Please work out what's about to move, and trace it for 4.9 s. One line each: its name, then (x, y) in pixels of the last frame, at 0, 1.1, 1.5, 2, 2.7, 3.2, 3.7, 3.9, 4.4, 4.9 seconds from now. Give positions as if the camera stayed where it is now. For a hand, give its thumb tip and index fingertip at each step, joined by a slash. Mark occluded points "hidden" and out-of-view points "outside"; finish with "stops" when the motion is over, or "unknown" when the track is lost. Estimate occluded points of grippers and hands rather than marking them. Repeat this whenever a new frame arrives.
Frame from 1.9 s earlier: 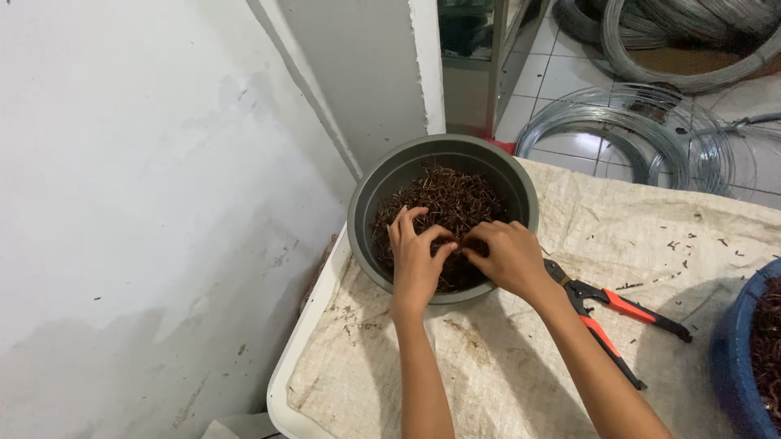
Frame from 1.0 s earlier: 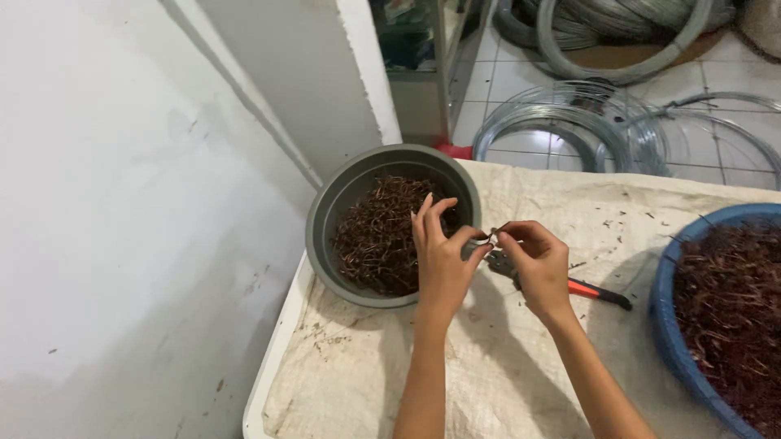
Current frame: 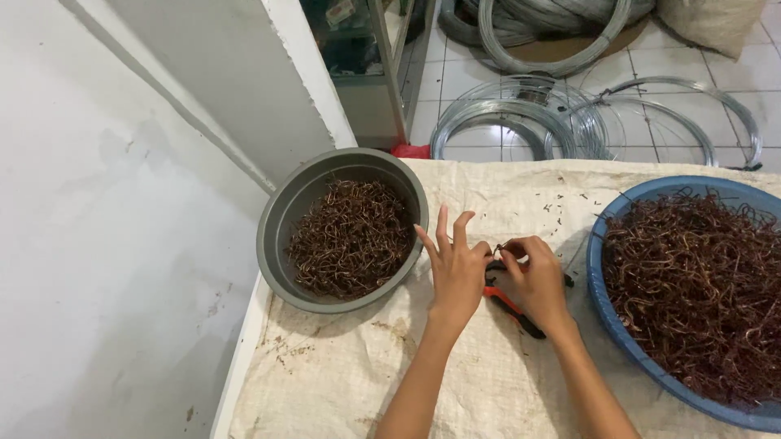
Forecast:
orange and black wire cutters: (502, 289) (494, 270) (503, 260) (515, 259) (510, 264) (515, 269) stops
small bent copper wire piece: (498, 249) (464, 230) (470, 225) (458, 221) (467, 228) (476, 222) (471, 228) stops
left hand: (491, 263)/(484, 256) (458, 246)/(450, 241) (462, 240)/(455, 239) (464, 235)/(452, 238) (474, 233)/(465, 239) (467, 223)/(470, 222) (471, 224)/(464, 226) stops
right hand: (501, 253)/(506, 249) (501, 298)/(514, 264) (514, 285)/(525, 254) (521, 287)/(524, 262) (515, 294)/(516, 270) (516, 297)/(514, 281) (515, 301)/(509, 280) stops

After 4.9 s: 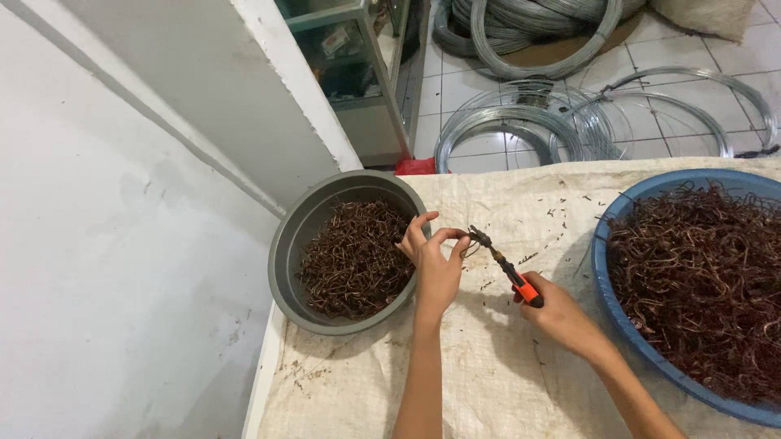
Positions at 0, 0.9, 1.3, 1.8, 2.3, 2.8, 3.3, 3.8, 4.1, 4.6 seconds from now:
left hand: (468, 240)/(463, 240) (466, 235)/(462, 237) (469, 236)/(464, 237) (465, 239)/(461, 241) (462, 237)/(459, 238) (465, 236)/(462, 238) (467, 236)/(462, 238) (468, 233)/(464, 234) (470, 236)/(468, 241) (466, 267)/(460, 265)
right hand: (521, 311)/(513, 287) (516, 304)/(514, 284) (516, 299)/(511, 275) (501, 298)/(512, 267) (507, 288)/(511, 278) (508, 289)/(509, 279) (505, 292)/(510, 283) (511, 295)/(514, 286) (518, 296)/(520, 288) (527, 293)/(531, 281)

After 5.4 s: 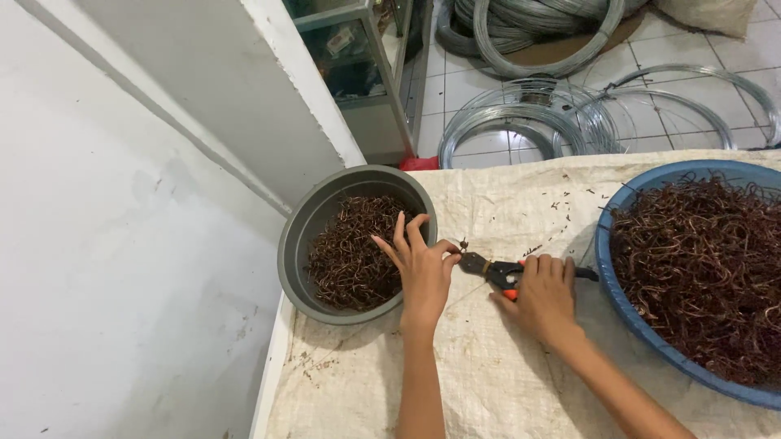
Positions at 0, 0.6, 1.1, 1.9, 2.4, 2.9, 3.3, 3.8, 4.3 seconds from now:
left hand: (462, 257)/(455, 255) (654, 275)/(664, 252) (397, 257)/(385, 248) (346, 264)/(337, 264) (346, 251)/(339, 253) (348, 259)/(341, 261) (350, 257)/(346, 265) (353, 247)/(340, 258) (344, 259)/(337, 262)
right hand: (490, 303)/(528, 270) (510, 294)/(522, 268) (446, 278)/(439, 270) (384, 270)/(375, 251) (367, 258)/(368, 260) (369, 260)/(369, 258) (381, 262)/(378, 253) (377, 263)/(378, 251) (373, 260)/(372, 243)

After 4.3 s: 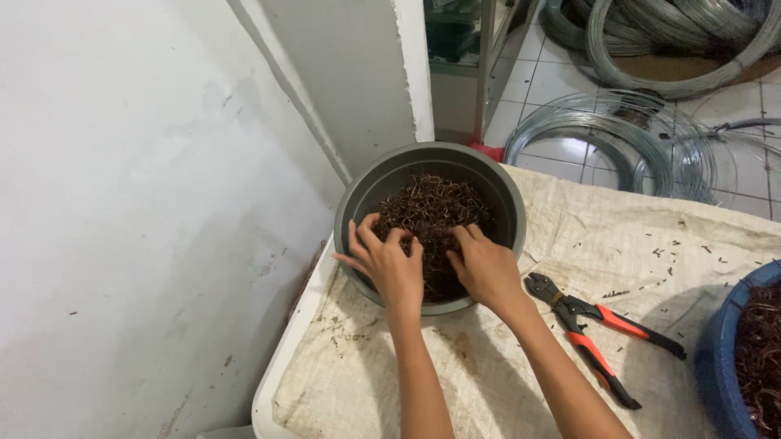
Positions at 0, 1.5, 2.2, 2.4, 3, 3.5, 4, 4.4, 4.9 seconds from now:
orange and black wire cutters: (583, 322) (583, 322) (585, 318) (588, 313) (605, 310) (597, 304) (613, 304) (592, 310) (576, 305)
small hooked copper wire piece: hidden (576, 269) (573, 261) (572, 260) (567, 256) (584, 253) (564, 249) (559, 248) (554, 247)
left hand: (415, 242)/(409, 243) (581, 285)/(567, 275) (569, 274)/(562, 269) (571, 272)/(564, 266) (567, 267)/(558, 262) (585, 264)/(574, 261) (566, 258)/(556, 256) (563, 258)/(553, 257) (555, 253)/(544, 257)
right hand: (451, 254)/(452, 234) (583, 281)/(578, 268) (602, 327)/(617, 305) (600, 324)/(619, 307) (586, 329)/(586, 325) (583, 328)/(585, 324) (600, 331)/(605, 318) (588, 324)/(599, 299) (561, 330)/(573, 315)

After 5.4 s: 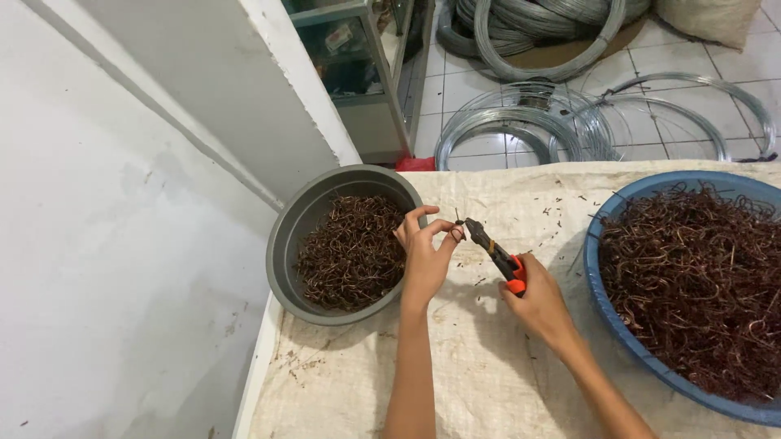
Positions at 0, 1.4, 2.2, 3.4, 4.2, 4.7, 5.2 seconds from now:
small hooked copper wire piece: (459, 227) (472, 222) (474, 216) (454, 214) (460, 209) (457, 211) (456, 214)
left hand: (460, 230)/(459, 236) (471, 230)/(468, 232) (482, 229)/(471, 227) (458, 224)/(453, 228) (464, 217)/(460, 223) (462, 221)/(459, 227) (462, 224)/(459, 230)
right hand: (503, 287)/(511, 266) (503, 296)/(508, 290) (505, 292)/(505, 289) (504, 287)/(506, 283) (505, 282)/(503, 274) (499, 284)/(501, 276) (497, 284)/(497, 272)

